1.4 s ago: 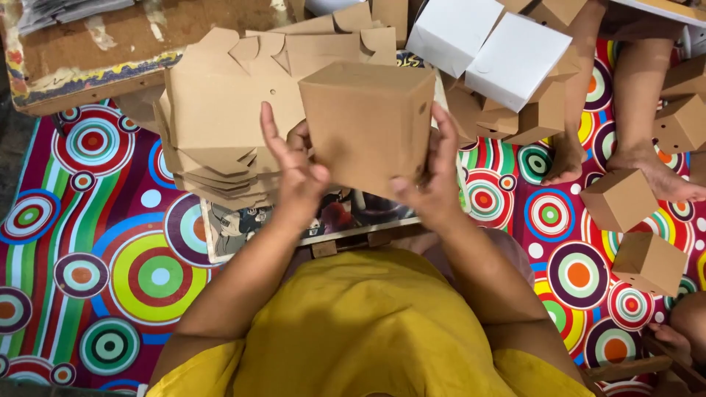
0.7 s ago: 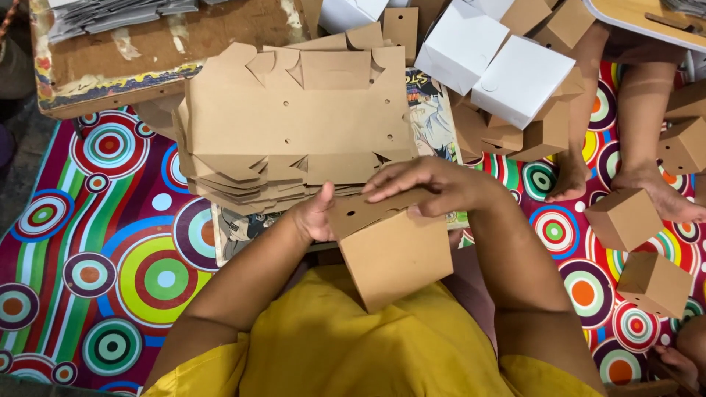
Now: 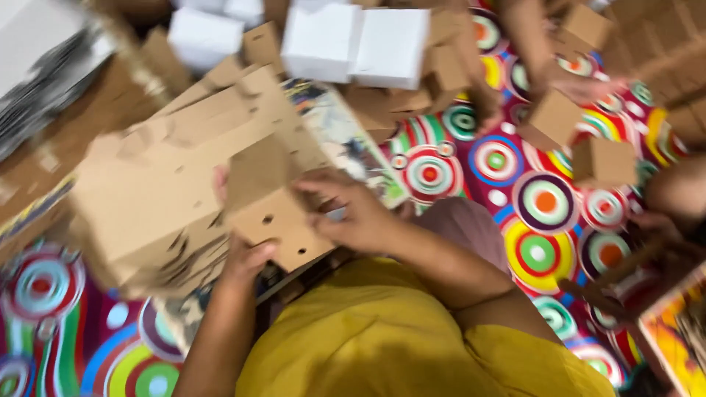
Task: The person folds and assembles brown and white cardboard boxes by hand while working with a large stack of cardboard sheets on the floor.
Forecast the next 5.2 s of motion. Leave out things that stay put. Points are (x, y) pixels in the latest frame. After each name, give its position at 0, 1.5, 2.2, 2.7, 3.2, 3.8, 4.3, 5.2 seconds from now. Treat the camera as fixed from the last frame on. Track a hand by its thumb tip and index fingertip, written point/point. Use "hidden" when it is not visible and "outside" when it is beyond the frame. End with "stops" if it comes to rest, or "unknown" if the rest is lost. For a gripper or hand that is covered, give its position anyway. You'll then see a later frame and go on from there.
brown cardboard box: (276, 206) (351, 246) (307, 216) (302, 199) (306, 201) (286, 133) (237, 161) (218, 113)
left hand: (278, 247)/(272, 202) (315, 262)/(301, 209) (234, 229)/(260, 205) (225, 222)/(250, 183) (249, 240)/(266, 198) (350, 260)/(309, 253) (272, 199)/(272, 195) (162, 200)/(168, 195)
right hand: (311, 220)/(297, 180) (406, 189)/(395, 181) (355, 251)/(347, 252) (382, 234)/(387, 233) (380, 268)/(375, 265) (298, 197)/(299, 191) (314, 186)/(299, 184) (315, 123)/(317, 126)

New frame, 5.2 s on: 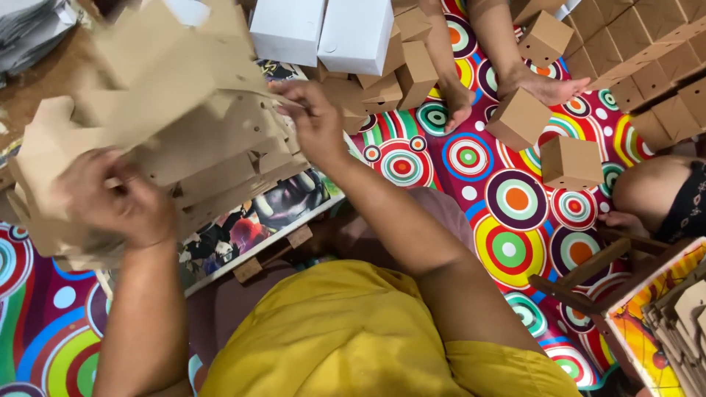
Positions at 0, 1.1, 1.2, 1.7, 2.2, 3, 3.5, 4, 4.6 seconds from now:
brown cardboard box: (182, 83) (155, 128) (155, 128) (192, 150) (190, 164) (170, 207) stops
brown cardboard box: (346, 101) (339, 101) (337, 100) (347, 114) (378, 105) (356, 102) (317, 191) (266, 162) (258, 196)
stack of flat brown cardboard sheets: (171, 176) (171, 176) (171, 176) (201, 184) (188, 187) (189, 219) stops
left hand: (113, 160)/(119, 155) (264, 199)/(245, 157) (232, 192)/(214, 136) (177, 101)/(145, 79) (200, 122)/(163, 106) (259, 127)/(244, 82) (280, 216)/(281, 147) (307, 227)/(241, 132) (280, 240)/(246, 152)
right hand: (283, 101)/(284, 104) (351, 93)/(368, 108) (351, 93)/(360, 115) (361, 113)/(362, 126) (377, 135)/(409, 110) (415, 136)/(382, 139) (367, 174)/(341, 182) (443, 197)/(456, 164) (282, 230)/(275, 214)

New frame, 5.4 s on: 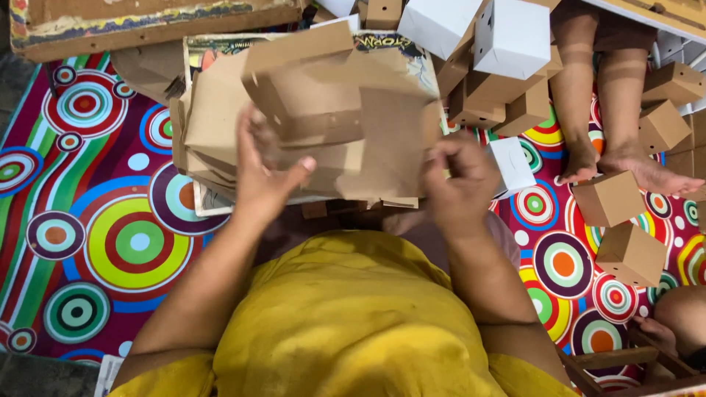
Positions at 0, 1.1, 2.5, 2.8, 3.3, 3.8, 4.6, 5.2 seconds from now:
brown cardboard box: (331, 110) (345, 109) (343, 92) (330, 105) (328, 107) (336, 80) (247, 100) (247, 100)
brown cardboard box: hidden (553, 208) (553, 208) (553, 208) (553, 208) (553, 208) (569, 189) (629, 185)
left hand: (316, 163)/(250, 107) (289, 121)/(261, 106) (349, 146)/(358, 120) (324, 140)/(328, 133) (320, 137)/(318, 135) (296, 147)/(293, 141) (361, 187)/(359, 140) (391, 161)/(393, 121)
right hand: (430, 156)/(430, 160) (387, 146)/(390, 141) (384, 146)/(375, 151) (383, 151)/(367, 137) (422, 129)/(426, 127) (390, 142)/(387, 143) (540, 179)/(578, 188) (556, 209)/(633, 200)

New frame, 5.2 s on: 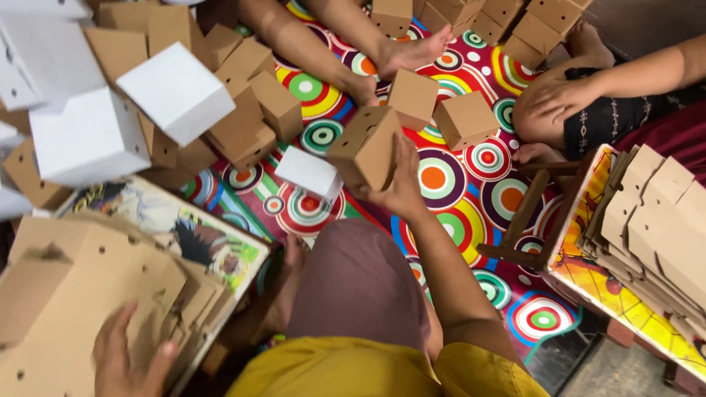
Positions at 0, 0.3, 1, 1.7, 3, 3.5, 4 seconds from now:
brown cardboard box: (366, 149) (233, 359) outside outside outside outside outside
left hand: (173, 343)/(139, 303) (204, 365)/(230, 291) outside/(30, 365) outside outside outside outside
right hand: (359, 194)/(397, 133) (284, 377)/(262, 317) (195, 352)/(179, 326) outside outside (119, 390)/(108, 391) (121, 394)/outside

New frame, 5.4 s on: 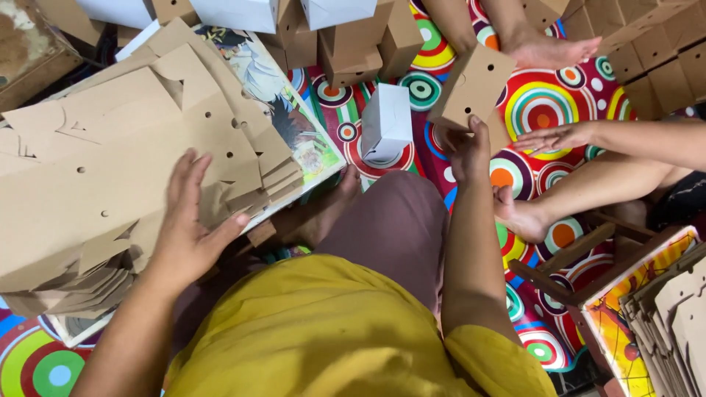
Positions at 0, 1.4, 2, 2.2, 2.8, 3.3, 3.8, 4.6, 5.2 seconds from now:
brown cardboard box: (472, 88) (191, 159) (143, 140) (140, 142) (151, 128) (143, 117) (93, 165) (145, 226) (84, 234)
left hand: (246, 216)/(213, 153) (126, 182)/(91, 140) (90, 176)/(39, 121) (179, 192)/(195, 163) (171, 166)/(171, 167) (113, 182)/(109, 183) (174, 121)/(177, 142) (116, 227)/(122, 199) outside
right hand: (469, 122)/(463, 117) (201, 258)/(159, 225) (247, 167)/(252, 166) (247, 169)/(246, 165) (236, 176)/(229, 175) (300, 148)/(292, 153) (190, 274)/(201, 266) (141, 213)/(137, 196) (192, 81)/(188, 77)

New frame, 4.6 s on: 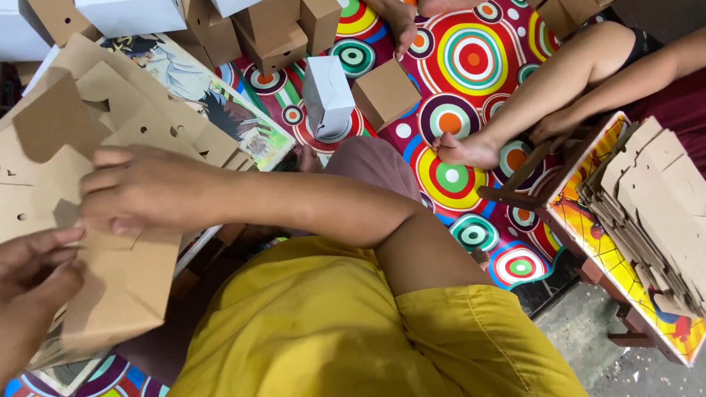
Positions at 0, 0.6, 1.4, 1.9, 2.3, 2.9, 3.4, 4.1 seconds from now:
brown cardboard box: (116, 248) (142, 209) (36, 196) (79, 196) (98, 194) (52, 203) (76, 222) (56, 216)
brown cardboard box: (385, 94) (385, 94) (385, 94) (385, 94) (385, 94) (385, 94) (385, 94) (400, 83)
left hand: (85, 261)/(82, 231) outside outside outside (49, 242)/outside outside (191, 229)/(148, 192) (190, 208)/(141, 179)
right hand: (107, 233)/(98, 217) (118, 79)/(112, 74) (58, 283)/(24, 248) (79, 40)/(111, 55) (137, 135)/(121, 84) (172, 101)/(164, 94) (261, 94)/(246, 75) (405, 75)/(414, 70)

